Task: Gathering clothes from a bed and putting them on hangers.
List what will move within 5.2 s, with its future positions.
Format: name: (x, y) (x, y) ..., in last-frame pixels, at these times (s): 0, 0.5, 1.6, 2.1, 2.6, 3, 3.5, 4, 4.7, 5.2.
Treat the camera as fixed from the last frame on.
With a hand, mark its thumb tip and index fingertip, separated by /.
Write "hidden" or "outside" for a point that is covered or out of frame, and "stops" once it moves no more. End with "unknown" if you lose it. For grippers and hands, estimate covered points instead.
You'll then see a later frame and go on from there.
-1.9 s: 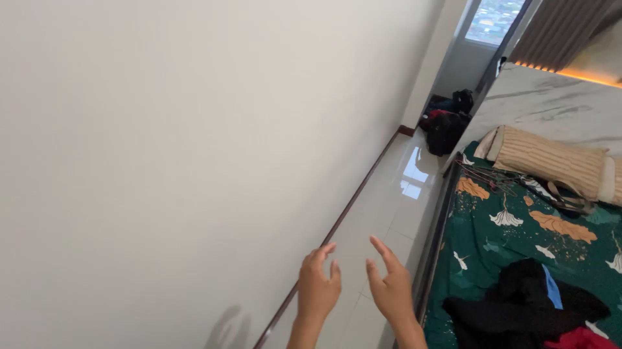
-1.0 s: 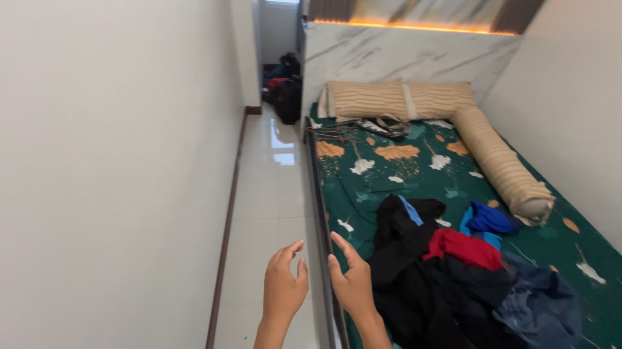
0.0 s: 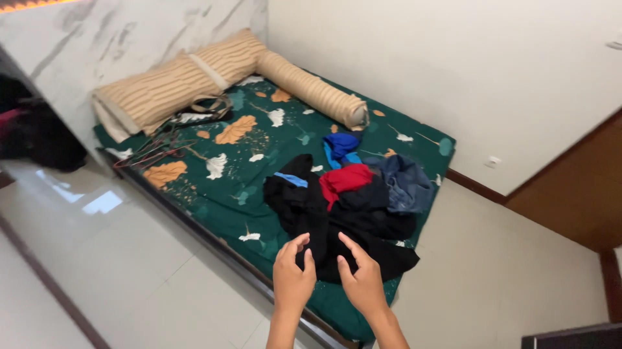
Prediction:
left hand: (308, 251)/(307, 236) (338, 247)/(340, 233) (297, 172)/(301, 163) (292, 175)/(297, 166) (300, 166)/(305, 159) (304, 156)/(308, 149) (317, 152)/(322, 145) (306, 147)/(312, 140) (309, 147)/(316, 141) (301, 174)/(306, 168)
right hand: (339, 258)/(341, 234) (372, 254)/(377, 234) (308, 184)/(315, 167) (302, 187)/(312, 172) (316, 174)/(324, 161) (322, 169)/(329, 156) (342, 172)/(352, 161) (334, 175)/(348, 167) (348, 194)/(362, 186) (349, 214)/(360, 206)

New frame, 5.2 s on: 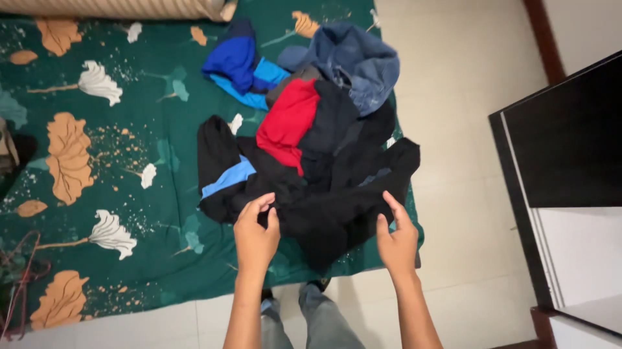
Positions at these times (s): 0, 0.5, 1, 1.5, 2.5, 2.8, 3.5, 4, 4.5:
black garment with light blue stripe: (238, 182) (238, 182) (238, 182) (238, 182) (238, 182) (240, 183) (225, 196) (233, 198) (243, 203)
left hand: (273, 210)/(271, 195) (250, 229)/(248, 215) (235, 227)/(234, 215) (222, 230)/(222, 218) (256, 221)/(259, 198) (255, 221)/(256, 203) (246, 217)/(240, 220) (267, 253)/(251, 220) (256, 254)/(255, 238)
right hand: (381, 216)/(386, 193) (330, 215)/(330, 195) (285, 229)/(285, 210) (269, 223)/(267, 206) (288, 228)/(290, 198) (296, 219)/(291, 205) (282, 203)/(282, 197) (287, 244)/(275, 216) (292, 241)/(289, 227)

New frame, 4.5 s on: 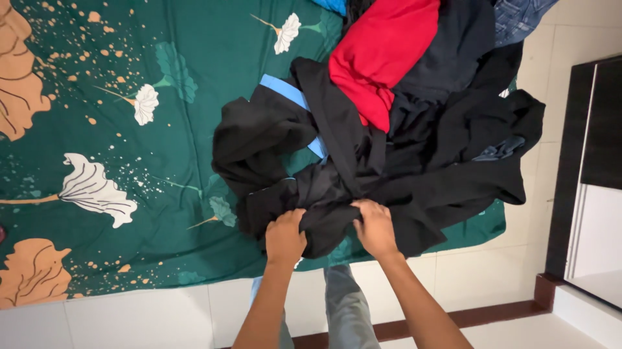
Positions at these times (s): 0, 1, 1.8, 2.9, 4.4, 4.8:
black garment with light blue stripe: (292, 165) (277, 101) (282, 131) (297, 140) stops
plain black garment: (465, 126) (465, 126) (465, 126) (465, 126) (458, 137) (451, 123)
black garment with blue patterned lining: (486, 170) (486, 170) (478, 178) (459, 194) (484, 169) (484, 169)
left hand: (304, 233)/(302, 212) (256, 123)/(246, 90) (367, 194)/(366, 157) (370, 233)/(372, 223) (441, 185)/(440, 149) (439, 159)/(437, 130)
right hand: (355, 222)/(353, 204) (359, 116)/(356, 99) (392, 204)/(389, 196) (442, 232)/(444, 222) (434, 183)/(462, 143) (440, 162)/(451, 125)

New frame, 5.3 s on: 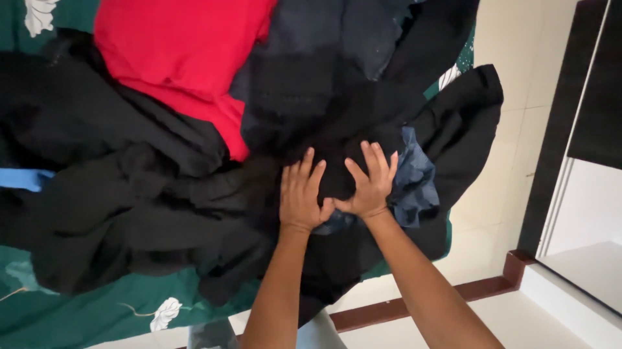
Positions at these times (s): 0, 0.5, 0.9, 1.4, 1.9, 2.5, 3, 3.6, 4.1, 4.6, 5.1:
plain black garment: (345, 150) (345, 150) (349, 149) (351, 150) (340, 153) (340, 151) (343, 150) (339, 146) (340, 167) (340, 234) (279, 236)
left hand: (331, 194)/(321, 160) (335, 194)/(325, 163) (339, 195)/(329, 165) (342, 195)/(332, 165) (338, 192)/(329, 164) (340, 190)/(331, 158) (340, 190)/(329, 160) (340, 180)/(332, 153) (333, 187)/(324, 175) (309, 281)/(318, 276) (226, 308)/(249, 306)
right hand: (330, 191)/(348, 157) (332, 194)/(352, 162) (336, 196)/(354, 162) (340, 199)/(357, 162) (332, 193)/(352, 161) (334, 190)/(354, 156) (336, 191)/(357, 154) (336, 180)/(356, 147) (346, 184)/(359, 160) (352, 283)/(361, 257) (330, 225)/(320, 185)

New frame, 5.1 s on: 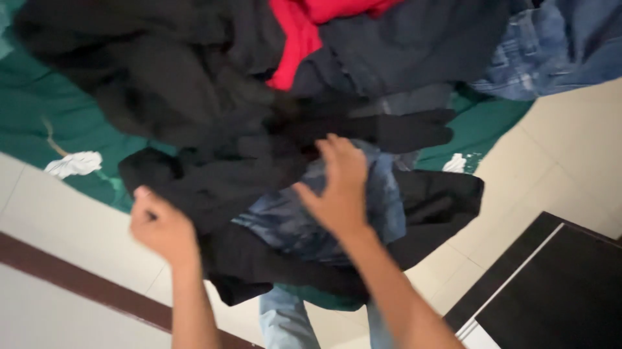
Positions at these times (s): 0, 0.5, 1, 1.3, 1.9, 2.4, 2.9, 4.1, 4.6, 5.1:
plain black garment: (243, 170) (255, 167) (250, 173) (277, 176) (290, 188) (192, 177) (221, 175) (246, 201) (269, 279) outside
left hand: (144, 188)/(162, 208) (180, 202)/(191, 200) (177, 205)/(193, 202) (229, 215)/(216, 201) (250, 238)/(241, 224) (128, 206)/(113, 186) (189, 199)/(181, 187) (183, 259)/(172, 243) outside/(101, 345) outside
right hand: (298, 185)/(322, 142) (329, 191)/(339, 167) (273, 192)/(277, 186) (353, 220)/(358, 215) (363, 226)/(370, 213) (245, 176)/(229, 139) (255, 163)/(246, 138) (307, 237)/(310, 228) (379, 280)/(374, 250) outside/(431, 301)

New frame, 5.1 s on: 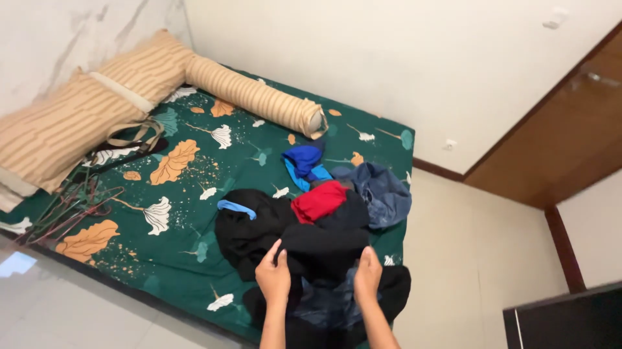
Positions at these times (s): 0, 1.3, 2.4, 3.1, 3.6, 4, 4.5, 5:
plain black garment: (324, 250) (249, 236) (149, 192) (198, 221) (241, 220) (207, 204) (184, 194) (166, 185)
left hand: (284, 252)/(278, 242) (197, 220)/(193, 206) (139, 174)/(143, 163) (185, 197)/(192, 195) (212, 205)/(214, 206) (214, 184)/(212, 181) (184, 172)/(180, 170) (152, 179)/(153, 173)
right hand: (367, 251)/(365, 249) (316, 220)/(307, 233) (144, 208)/(164, 178) (221, 191)/(222, 206) (295, 194)/(288, 200) (225, 195)/(231, 176) (207, 182)/(209, 178) (185, 169)/(188, 168)

